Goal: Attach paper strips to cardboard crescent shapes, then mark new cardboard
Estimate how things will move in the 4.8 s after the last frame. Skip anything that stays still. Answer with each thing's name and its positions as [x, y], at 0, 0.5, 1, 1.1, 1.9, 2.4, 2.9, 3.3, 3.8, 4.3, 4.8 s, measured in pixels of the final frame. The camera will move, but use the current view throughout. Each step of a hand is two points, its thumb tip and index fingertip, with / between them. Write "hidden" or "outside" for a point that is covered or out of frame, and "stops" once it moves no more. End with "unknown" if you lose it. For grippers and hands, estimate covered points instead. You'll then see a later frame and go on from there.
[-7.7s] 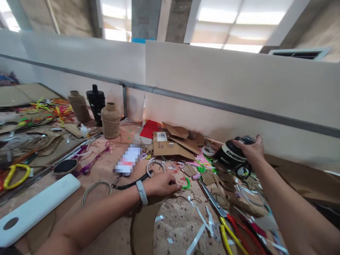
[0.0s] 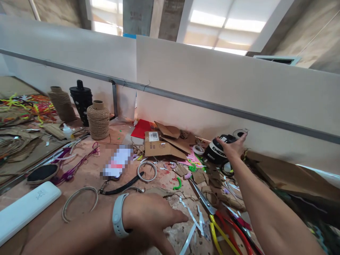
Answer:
cardboard crescent: hidden outside [132, 245] [131, 244] [133, 241] [136, 241] [134, 242] [142, 239] [121, 239] [124, 232] [115, 207]
left hand: outside/[187, 220] [172, 245]/[180, 199] [169, 205]/[166, 190] [167, 199]/[164, 189] [177, 200]/[174, 200] [177, 197]/[174, 200] [181, 195]/[173, 198] [177, 185]/[178, 196] [175, 197]/[163, 205] [173, 193]/[168, 199] [153, 155]/[153, 157]
right hand: [218, 137]/[249, 133] [224, 139]/[256, 136] [173, 199]/[170, 186] [171, 199]/[169, 189] [178, 191]/[175, 200] [177, 191]/[174, 199] [181, 187]/[179, 197] [184, 186]/[182, 198] [188, 207]/[197, 218] [206, 196]/[208, 203] [188, 213]/[189, 214]

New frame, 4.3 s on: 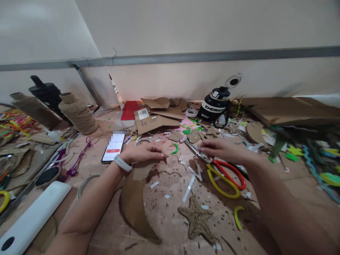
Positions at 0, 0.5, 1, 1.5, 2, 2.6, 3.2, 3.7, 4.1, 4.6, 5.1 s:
cardboard crescent: [133, 197] [109, 183] [100, 202] [135, 198] [137, 207] stops
thin white tape roll: hidden [131, 176] [126, 176] [193, 141] [195, 161] [196, 174] [160, 135] [156, 137] [164, 144] [175, 147] [179, 144]
scissors with red and yellow handles: [210, 162] [210, 162] [210, 162] [210, 162] [210, 162] [210, 162] [211, 162] [219, 160] [220, 161] [216, 167] [217, 167]
left hand: [166, 157]/[165, 163] [127, 127]/[132, 130] [130, 133]/[136, 137] [166, 150]/[165, 154] [180, 155]/[180, 162] [180, 160]/[181, 170] [165, 132]/[168, 136] [167, 134]/[170, 138] [171, 140]/[175, 144] [178, 147]/[182, 150] [177, 146]/[181, 149]
right hand: [199, 150]/[202, 155] [186, 168]/[188, 169] [148, 174]/[149, 176] [203, 138]/[203, 141] [194, 142]/[185, 149] [189, 155]/[186, 160] [224, 174]/[213, 164] [224, 166]/[227, 161] [218, 178]/[221, 145] [213, 184]/[214, 149] [213, 184]/[214, 149]

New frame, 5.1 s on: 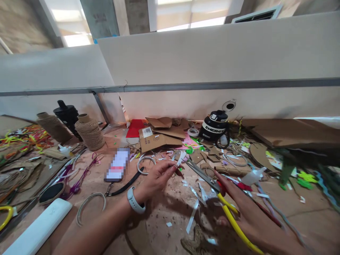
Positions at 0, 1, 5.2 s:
thin white tape roll: [174, 168] [175, 176] [195, 192]
scissors with red and yellow handles: [219, 191] [213, 195] [215, 181]
left hand: [177, 167]/[181, 170] [182, 175]/[184, 184] [153, 175]/[153, 171]
right hand: [216, 211]/[214, 171] [210, 213]/[205, 179] [218, 189]/[217, 181]

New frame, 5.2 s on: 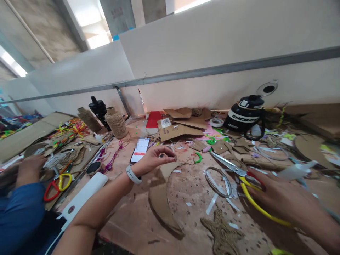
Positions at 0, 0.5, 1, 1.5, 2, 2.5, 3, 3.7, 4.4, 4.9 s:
scissors with red and yellow handles: [243, 174] [238, 188] stops
twine-covered cardboard star: [222, 234] [222, 234] [222, 234] [225, 227] [187, 192] [175, 188] [175, 191] stops
short cut strip of white tape: [164, 155] [219, 216] [234, 207] [243, 209] [228, 198] [186, 191] [185, 191] [187, 190] [186, 187] [186, 188]
left hand: [175, 160]/[174, 157] [223, 211]/[216, 201] [227, 221]/[216, 184] [221, 234]/[227, 226] [184, 187]/[186, 182] [178, 178]/[179, 177] [182, 184]/[181, 181] [185, 188]/[184, 179] [181, 184]/[181, 177] [181, 185]/[181, 178]
right hand: [247, 182]/[246, 174] [233, 223]/[218, 202] [242, 210]/[234, 205] [247, 197]/[241, 192] [236, 196]/[234, 197] [189, 195]/[196, 197] [190, 195]/[199, 197] [190, 196]/[198, 198] [189, 185]/[196, 188] [187, 187]/[195, 193]

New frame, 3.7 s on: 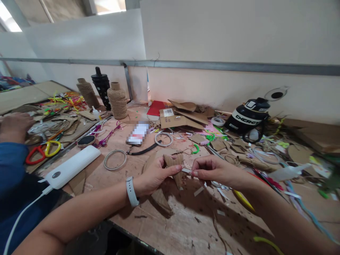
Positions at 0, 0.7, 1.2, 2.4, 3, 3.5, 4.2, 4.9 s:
twine-covered cardboard star: [174, 169] [172, 168] [172, 168] [177, 171] [173, 176] [143, 219] [143, 219] [149, 225]
short cut strip of white tape: [186, 171] [185, 167] [185, 169] [184, 161] [185, 154] [179, 165] [181, 164] [230, 150]
left hand: [186, 167]/[183, 161] [182, 163]/[180, 159] [182, 164]/[180, 160] [178, 157]/[179, 161] [180, 162]/[182, 158] [180, 160]/[179, 171] [178, 159]/[176, 169] outside/[170, 206]
right hand: [190, 174]/[196, 179] [190, 164]/[194, 171] [187, 166]/[192, 175] [186, 160]/[191, 174] [191, 156]/[190, 157] [191, 170]/[180, 167] [186, 165]/[186, 166] [232, 150]/[230, 148]

